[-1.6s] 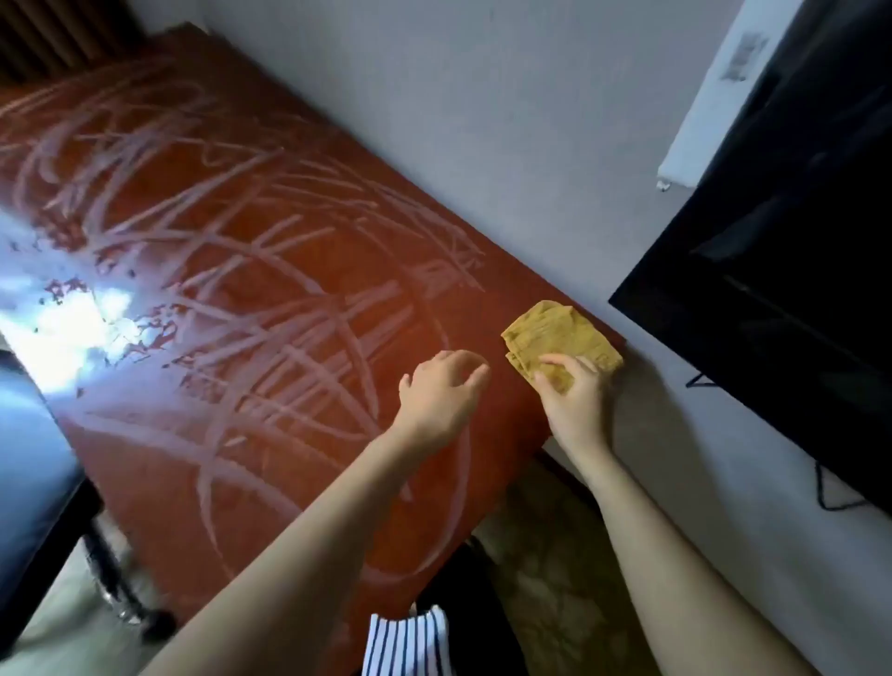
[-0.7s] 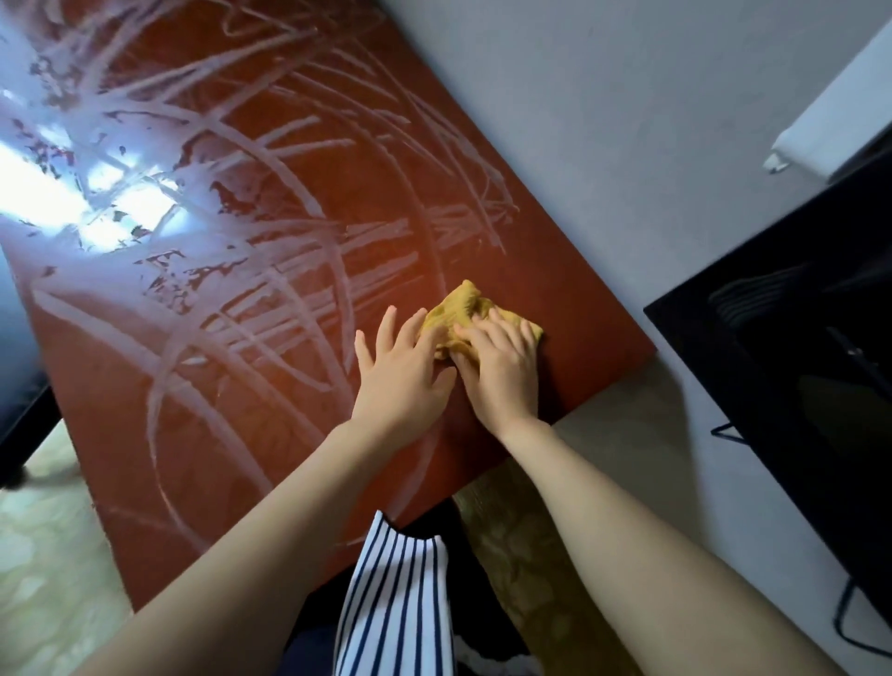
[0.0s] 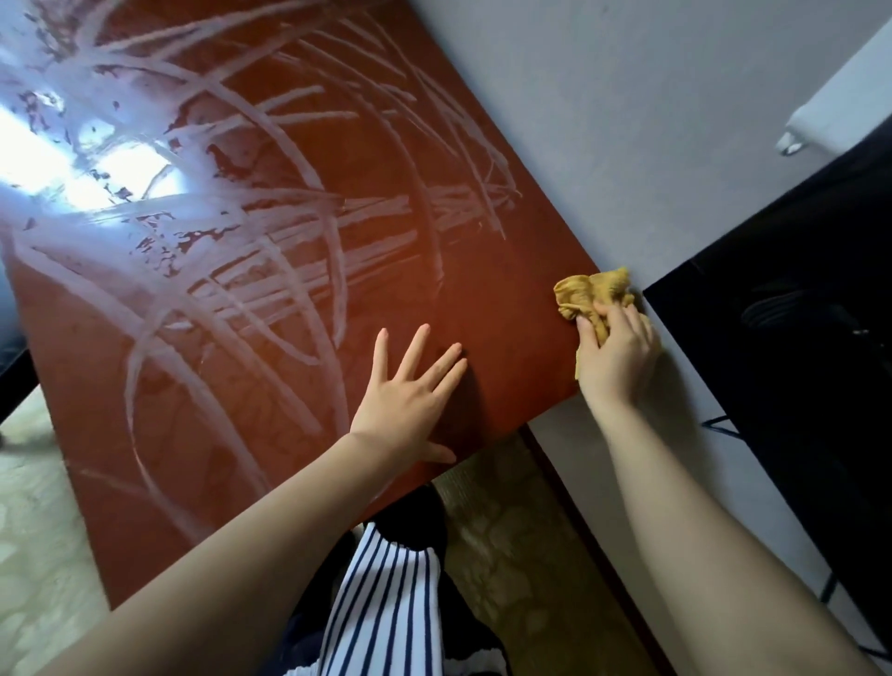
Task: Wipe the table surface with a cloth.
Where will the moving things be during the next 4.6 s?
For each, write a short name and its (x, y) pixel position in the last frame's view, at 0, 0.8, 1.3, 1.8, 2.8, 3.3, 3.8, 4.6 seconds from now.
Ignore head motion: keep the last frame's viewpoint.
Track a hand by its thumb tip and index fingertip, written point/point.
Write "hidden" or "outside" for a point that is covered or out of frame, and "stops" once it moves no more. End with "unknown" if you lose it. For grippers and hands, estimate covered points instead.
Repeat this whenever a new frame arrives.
yellow cloth: (596, 307) (399, 361) (259, 509) (89, 551) (143, 594) (305, 458) (236, 371) (291, 510)
left hand: (462, 448)/(469, 341) (316, 488)/(320, 374) (188, 540)/(181, 415) (79, 622)/(26, 484) (40, 647)/(51, 588) (168, 533)/(98, 476) (113, 550)/(96, 471) (174, 538)/(103, 471)
right hand: (590, 313)/(603, 299) (383, 385)/(395, 364) (251, 534)/(260, 492) (106, 588)/(96, 540) (183, 621)/(156, 599) (325, 489)/(299, 457) (227, 402)/(222, 353) (306, 538)/(290, 500)

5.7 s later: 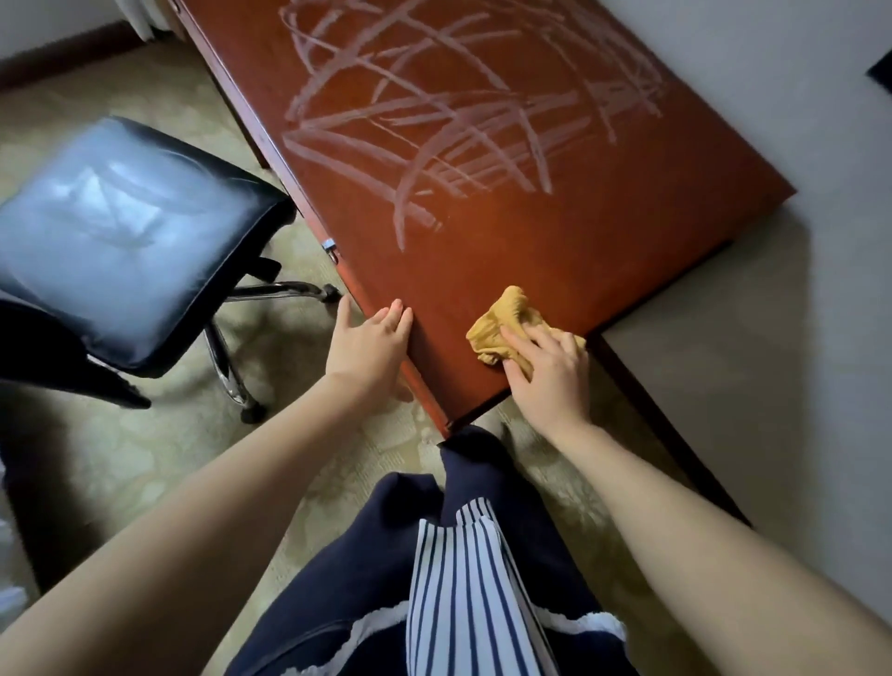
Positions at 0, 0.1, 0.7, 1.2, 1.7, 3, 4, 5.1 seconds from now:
yellow cloth: (519, 332) (488, 363) (410, 321) (397, 214) (505, 187) (603, 151) (658, 171) (579, 225)
left hand: (394, 373)/(410, 297) (402, 369)/(413, 300) (365, 318)/(355, 261) (381, 232)/(347, 199) (439, 227)/(436, 175) (473, 193)/(474, 154) (474, 198)/(479, 157) (483, 180)/(486, 141)
right hand: (506, 360)/(503, 331) (481, 394)/(471, 362) (423, 342)/(400, 331) (398, 233)/(383, 200) (493, 202)/(505, 175) (578, 162)/(600, 140) (651, 176)/(663, 158) (580, 249)/(572, 218)

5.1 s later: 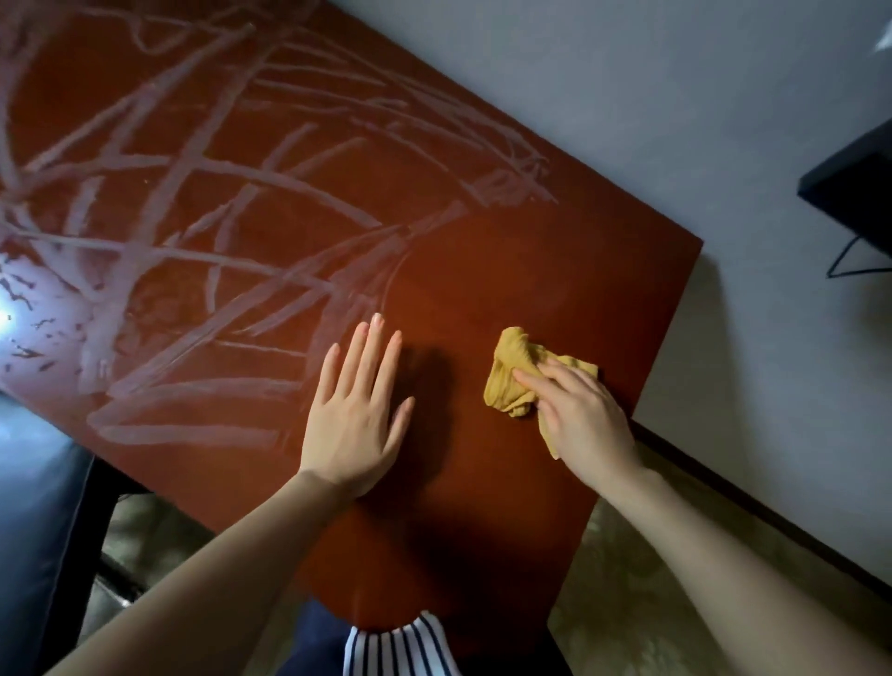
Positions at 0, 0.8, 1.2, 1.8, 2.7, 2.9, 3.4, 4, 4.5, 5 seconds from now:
yellow cloth: (531, 378) (619, 192) (508, 178) (646, 275) (431, 174) (454, 205) (554, 187) (447, 125) (471, 201) (462, 175)
left hand: (413, 390)/(392, 330) (504, 296)/(494, 244) (500, 294)/(489, 246) (502, 296)/(497, 257) (502, 296)/(499, 261) (502, 294)/(498, 261) (501, 296)/(500, 256) (500, 296)/(492, 255) (490, 325)/(478, 294) (349, 446)/(295, 380)
right hand: (543, 406)/(521, 373) (606, 198)/(609, 175) (507, 196)/(495, 166) (645, 294)/(647, 269) (433, 190)/(414, 171) (462, 219)/(438, 203) (560, 198)/(545, 178) (450, 141)/(434, 118) (475, 215)/(455, 192) (462, 188)/(445, 157)

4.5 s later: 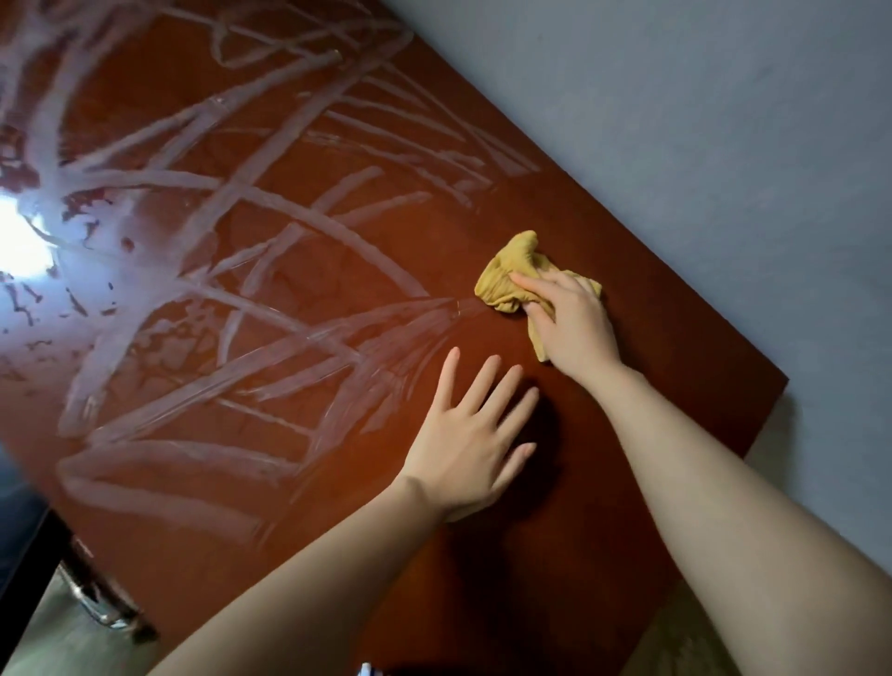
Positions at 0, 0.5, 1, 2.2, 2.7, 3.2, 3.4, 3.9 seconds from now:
yellow cloth: (530, 284) (525, 253) (357, 401) (318, 506) (325, 423) (243, 440) (191, 507) (255, 529)
left hand: (524, 443)/(517, 395) (330, 564)/(287, 464) (323, 615)/(240, 467) (232, 617)/(168, 482) (222, 625)/(96, 516) outside/(55, 491) (24, 548)/(57, 459) (55, 497)/outside
right hand: (530, 301)/(514, 270) (522, 269)/(510, 229) (364, 424)/(336, 385) (290, 548)/(285, 520) (343, 460)/(328, 431) (226, 475)/(226, 435) (187, 556)/(178, 521) (248, 570)/(250, 536)

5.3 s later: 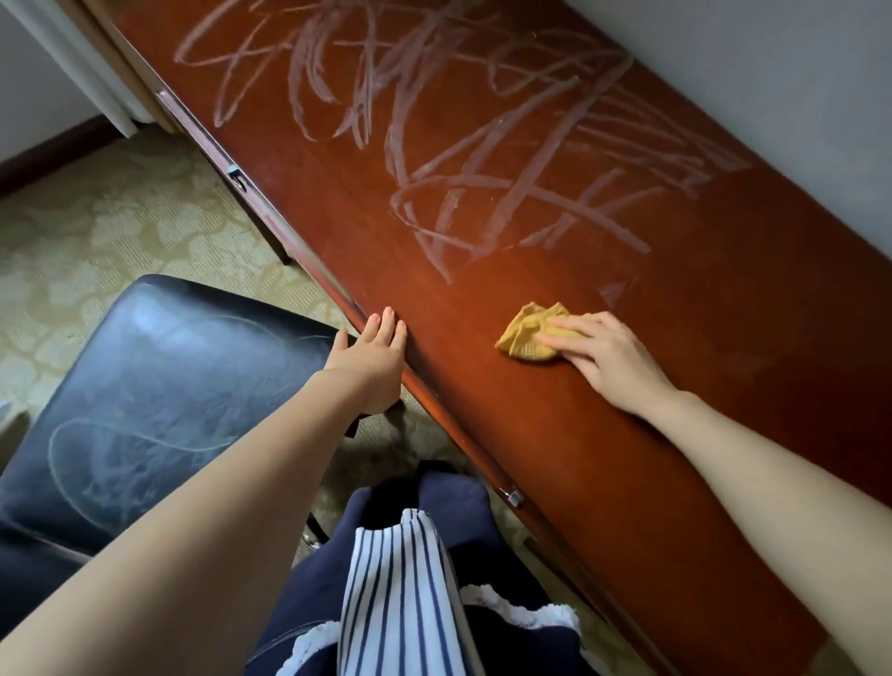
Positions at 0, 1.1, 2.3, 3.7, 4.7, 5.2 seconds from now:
yellow cloth: (541, 333) (613, 312) (650, 299) (672, 217) (624, 164) (699, 158)
left hand: (371, 368)/(397, 313) (511, 319)/(491, 286) (612, 255)/(616, 222) (636, 273)/(646, 229) (634, 271)/(647, 225) (631, 261)/(644, 229)
right hand: (567, 357)/(541, 336) (635, 343)/(615, 317) (690, 314)/(649, 296) (705, 239)/(673, 217) (640, 189)/(618, 166) (717, 185)/(700, 160)

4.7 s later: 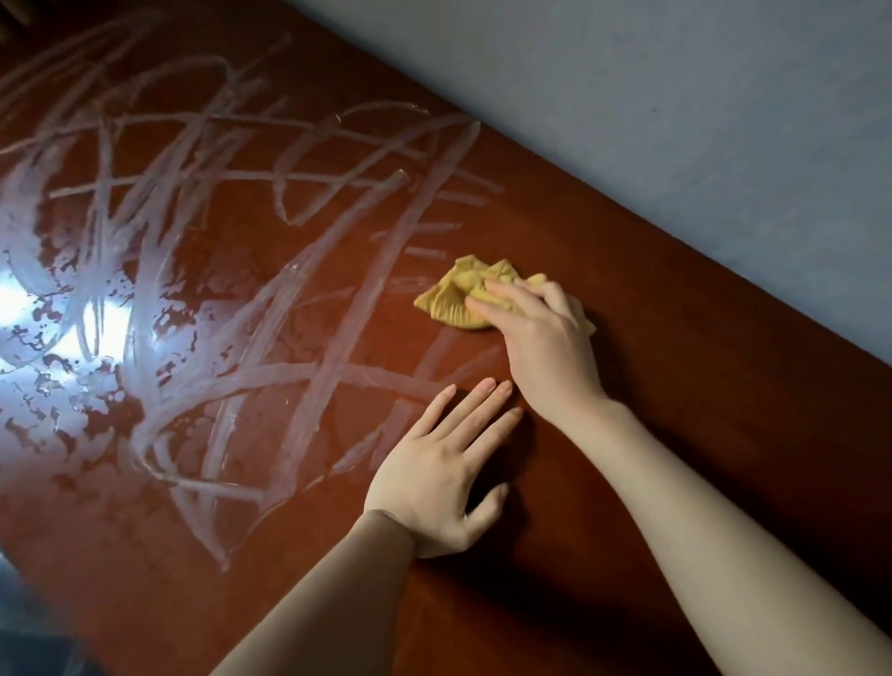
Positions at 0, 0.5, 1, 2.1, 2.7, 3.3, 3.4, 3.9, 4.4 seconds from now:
yellow cloth: (481, 294) (587, 262) (460, 170) (686, 283) (438, 319) (354, 578) (357, 613) (384, 481) (165, 617)
left hand: (507, 481)/(520, 398) (500, 466)/(518, 400) (497, 465)/(517, 398) (506, 467)/(522, 397) (414, 547)/(435, 495) outside/(313, 660) outside outside/(78, 619) (57, 640)/outside
right hand: (511, 323)/(472, 300) (619, 297)/(589, 265) (475, 191)/(445, 165) (713, 327)/(692, 274) (471, 357)/(431, 311) (398, 633)/(342, 594) (409, 655)/(348, 628) (416, 514)/(390, 468) (187, 657)/(157, 615)

